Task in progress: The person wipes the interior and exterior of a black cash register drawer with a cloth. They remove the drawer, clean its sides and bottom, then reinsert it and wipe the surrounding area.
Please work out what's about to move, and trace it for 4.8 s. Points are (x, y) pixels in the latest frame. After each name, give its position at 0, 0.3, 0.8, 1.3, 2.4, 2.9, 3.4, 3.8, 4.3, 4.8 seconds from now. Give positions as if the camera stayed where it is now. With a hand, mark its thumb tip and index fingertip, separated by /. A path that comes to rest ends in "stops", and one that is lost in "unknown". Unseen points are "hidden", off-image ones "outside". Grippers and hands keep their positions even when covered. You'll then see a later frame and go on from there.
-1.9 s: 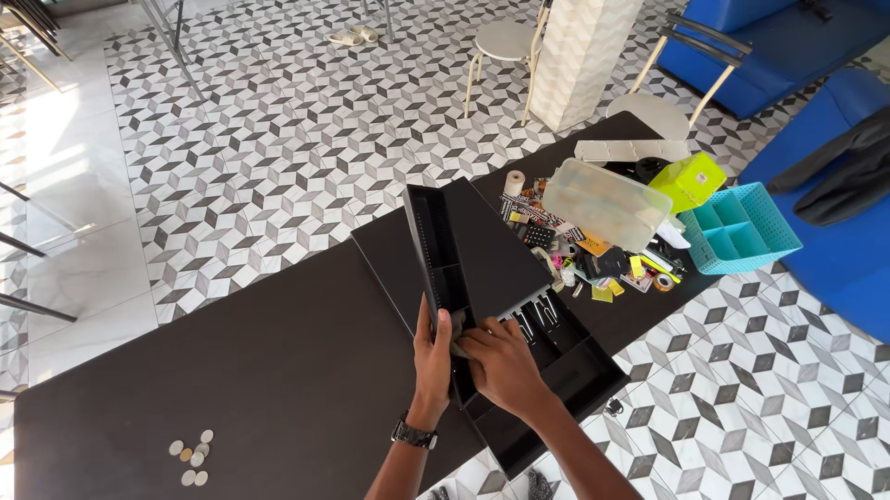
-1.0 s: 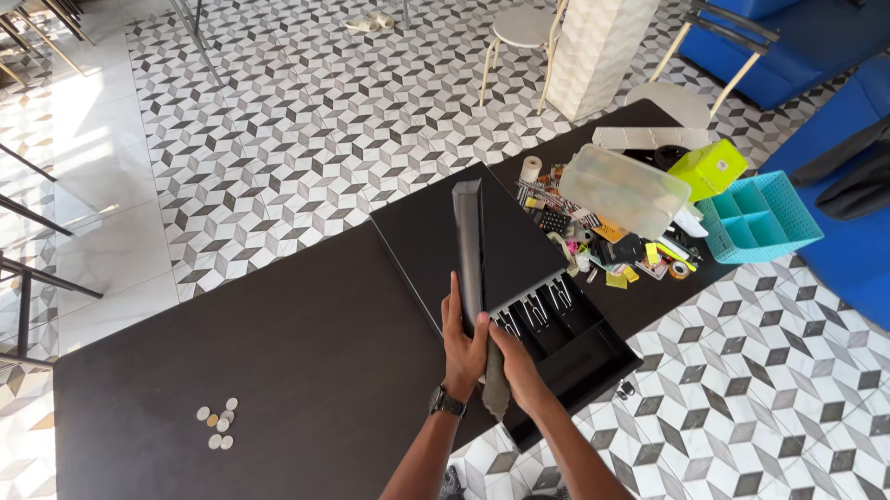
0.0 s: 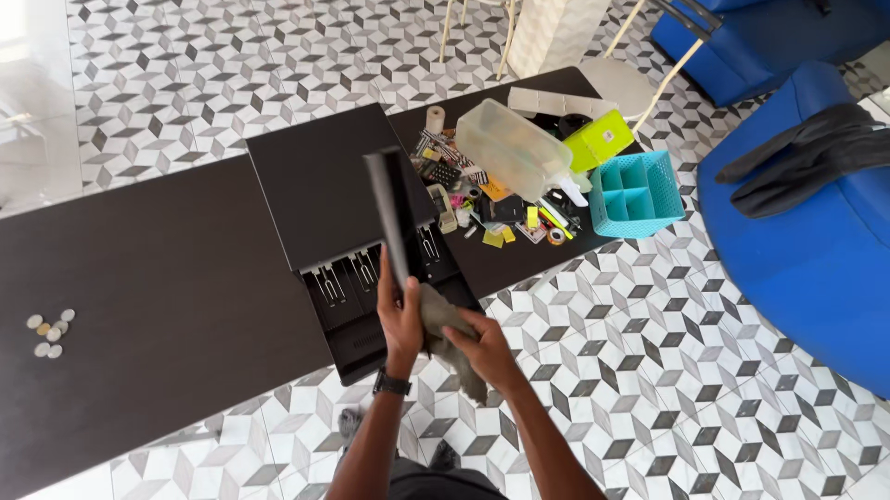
long black plastic coin tray: (398, 239) (387, 227) (372, 192) (406, 138) (515, 142) (565, 154) (564, 166) (551, 175) (521, 208) (500, 175)
grey-green cleaning cloth: (451, 337) (430, 271) (399, 263) (431, 203) (556, 185) (588, 208) (592, 220) (590, 216) (563, 243) (533, 209)
left hand: (413, 283)/(383, 252) (381, 268)/(365, 245) (365, 218)/(359, 209) (401, 155)/(396, 150) (545, 160)/(508, 160) (580, 172)/(548, 167) (575, 185)/(546, 180) (567, 194)/(539, 191) (533, 233)/(513, 227) (511, 208)/(488, 196)
right hand: (444, 330)/(440, 311) (421, 319)/(437, 277) (395, 276)/(389, 236) (427, 210)/(415, 187) (570, 201)/(555, 177) (594, 217)/(580, 195) (597, 221)/(584, 206) (589, 225)/(581, 211) (570, 251)/(560, 239) (544, 220)/(535, 211)

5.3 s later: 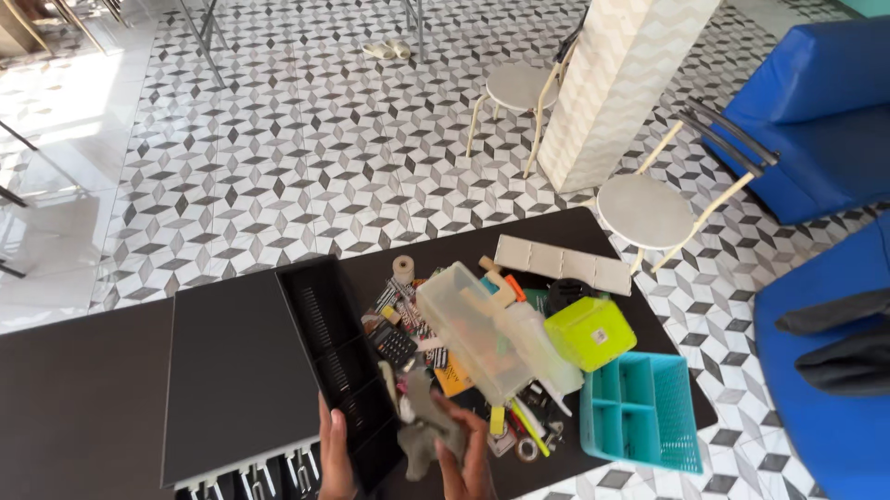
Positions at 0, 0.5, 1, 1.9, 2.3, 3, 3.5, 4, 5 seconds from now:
long black plastic coin tray: (345, 372) (268, 422) (239, 475) (355, 436) (350, 449) outside outside outside outside
grey-green cleaning cloth: (427, 424) (387, 491) (380, 489) (436, 458) (437, 499) outside outside outside outside
left hand: (337, 404)/(335, 372) (257, 456)/(257, 418) outside/(235, 466) (373, 471)/(358, 442) (370, 488)/(346, 458) outside outside outside outside
right hand: (433, 436)/(441, 411) outside/(406, 471) (387, 495)/(394, 467) (448, 494)/(442, 483) outside/(429, 471) outside outside outside outside

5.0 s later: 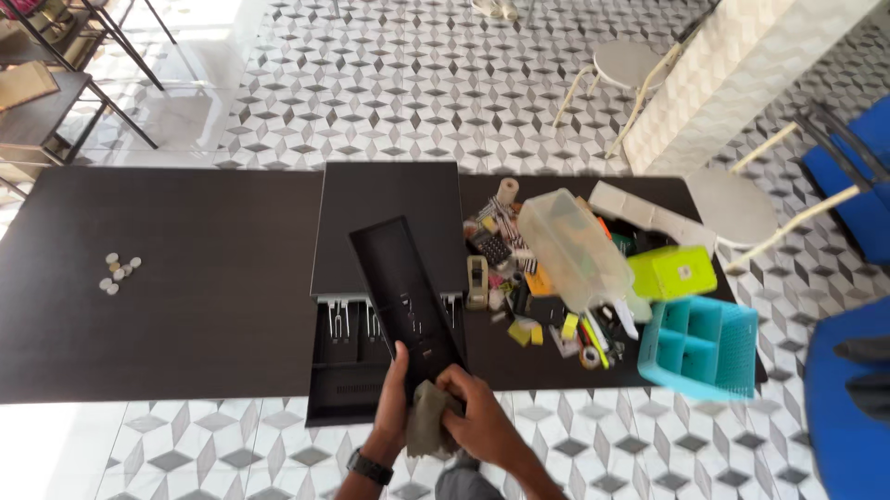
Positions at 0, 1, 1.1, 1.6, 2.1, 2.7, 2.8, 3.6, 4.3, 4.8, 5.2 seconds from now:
long black plastic coin tray: (409, 308) (312, 219) (296, 212) (316, 193) (336, 213) (331, 219) (322, 215) (347, 220) (388, 265) (347, 248) (331, 248)
grey-green cleaning cloth: (430, 418) (355, 288) (338, 284) (342, 287) (346, 290) (326, 317) (304, 312) (349, 338) (355, 368) (347, 344) (331, 359)
left hand: (401, 355)/(433, 356) (319, 263)/(297, 244) (299, 261)/(280, 242) (320, 243)/(293, 208) (329, 255)/(321, 232) (304, 261)/(311, 227) (297, 259)/(310, 234) (330, 275)/(321, 238) (361, 321)/(363, 274) (335, 309)/(327, 269) (322, 307)/(306, 266)
right hand: (446, 414)/(444, 401) (341, 308)/(344, 312) (334, 304)/(332, 315) (327, 285)/(330, 276) (345, 297)/(358, 284) (318, 326)/(320, 310) (313, 327)/(306, 301) (347, 338)/(344, 321) (339, 378)/(343, 366) (327, 354)/(337, 335) (328, 357)/(341, 341)

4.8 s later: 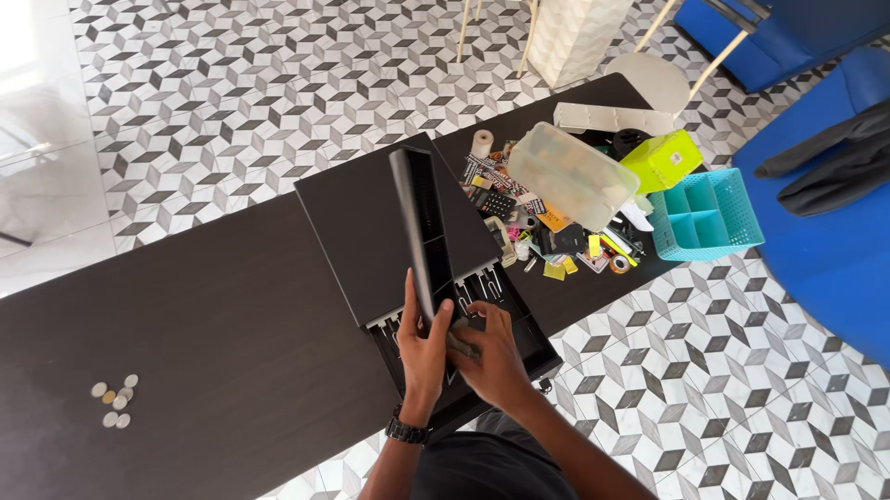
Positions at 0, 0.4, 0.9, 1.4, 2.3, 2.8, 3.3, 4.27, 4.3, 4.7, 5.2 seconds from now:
long black plastic coin tray: (426, 243) (410, 250) (324, 271) (386, 226) (450, 215) (443, 223) (452, 262) (451, 258) (445, 256) (416, 250) (395, 258)
grey-green cleaning cloth: (466, 336) (444, 358) (429, 299) (430, 308) (466, 323) (486, 331) (494, 361) (462, 378) (463, 376) (436, 375) (429, 357)
left hand: (447, 307)/(408, 273) (434, 311)/(388, 279) (357, 302)/(316, 296) (419, 285)/(375, 247) (466, 281)/(425, 242) (468, 274)/(422, 238) (482, 314)/(439, 282) (459, 322)/(426, 275) (457, 321)/(424, 275) (435, 310)/(398, 269) (418, 316)/(383, 280)
right hand: (450, 353)/(453, 332) (439, 357)/(444, 337) (452, 327)/(437, 316) (428, 328)/(418, 314) (450, 307)/(448, 311) (484, 314)/(471, 315) (487, 357)/(476, 350) (450, 391)/(444, 373) (449, 392)/(441, 375) (430, 384)/(431, 368) (432, 378)/(426, 357)

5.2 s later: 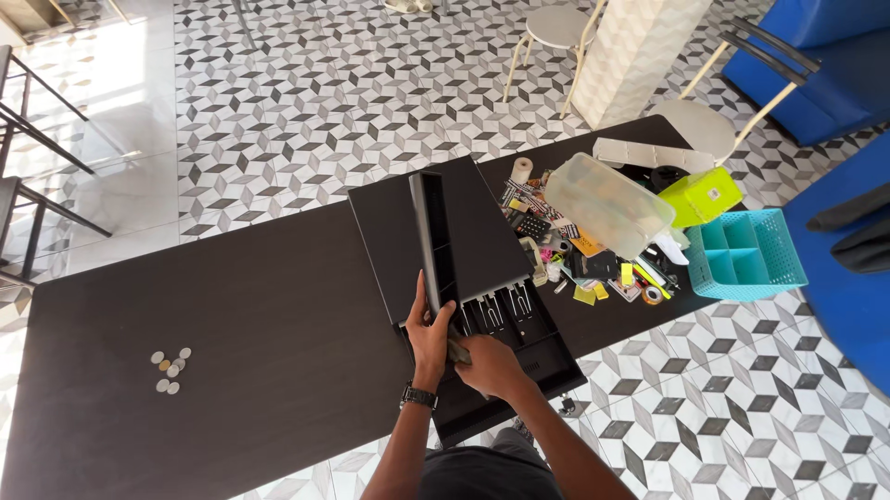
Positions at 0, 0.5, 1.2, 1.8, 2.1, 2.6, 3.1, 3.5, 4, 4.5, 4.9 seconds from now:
long black plastic coin tray: (437, 253) (439, 253) (420, 238) (425, 235) (407, 231) (424, 244) (441, 242) (449, 249) (439, 252) (435, 263) (379, 301)
grey-green cleaning cloth: (458, 350) (455, 351) (455, 331) (466, 363) (460, 354) (462, 356) (488, 357) (487, 361) (485, 371) (508, 378) (539, 371)
left hand: (452, 308)/(423, 272) (446, 309)/(418, 267) (436, 294)/(405, 257) (439, 292)/(410, 254) (430, 288)/(390, 252) (440, 290)/(410, 268) (463, 288)/(432, 266) (464, 296)/(437, 274) (460, 301)/(427, 275) (459, 306)/(428, 284) (367, 318)/(359, 303)
right hand: (459, 369)/(455, 350) (454, 365)/(445, 340) (463, 350)/(455, 328) (454, 367)/(443, 332) (442, 361)/(430, 335) (454, 370)/(441, 338) (477, 366)/(468, 337) (486, 380)/(482, 344) (471, 379)/(468, 350) (506, 383)/(501, 367) (539, 378)/(540, 364)

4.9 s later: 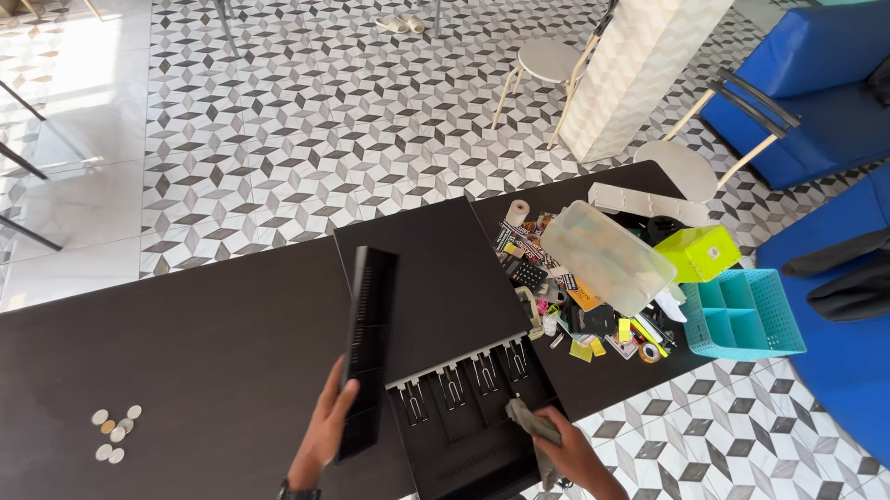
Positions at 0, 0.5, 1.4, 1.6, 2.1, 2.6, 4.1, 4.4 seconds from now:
long black plastic coin tray: (366, 354) (368, 391) (399, 443) (418, 442) (496, 440) (509, 451) stops
grey-green cleaning cloth: (534, 429) (682, 286) (462, 279) stops
left hand: (352, 378)/(343, 354) (360, 414)/(391, 399) (446, 487)/(407, 443) (467, 480)/(432, 443) (421, 467)/(394, 443) (449, 493)/(416, 476) outside/(477, 429) (526, 496)/(477, 423)
right hand: (534, 438)/(534, 421) (644, 300)/(667, 295) outside/(461, 433) outside/(476, 422) (557, 459)/(543, 386) (564, 450)/(544, 387) (535, 431)/(524, 396) (526, 430)/(526, 392)

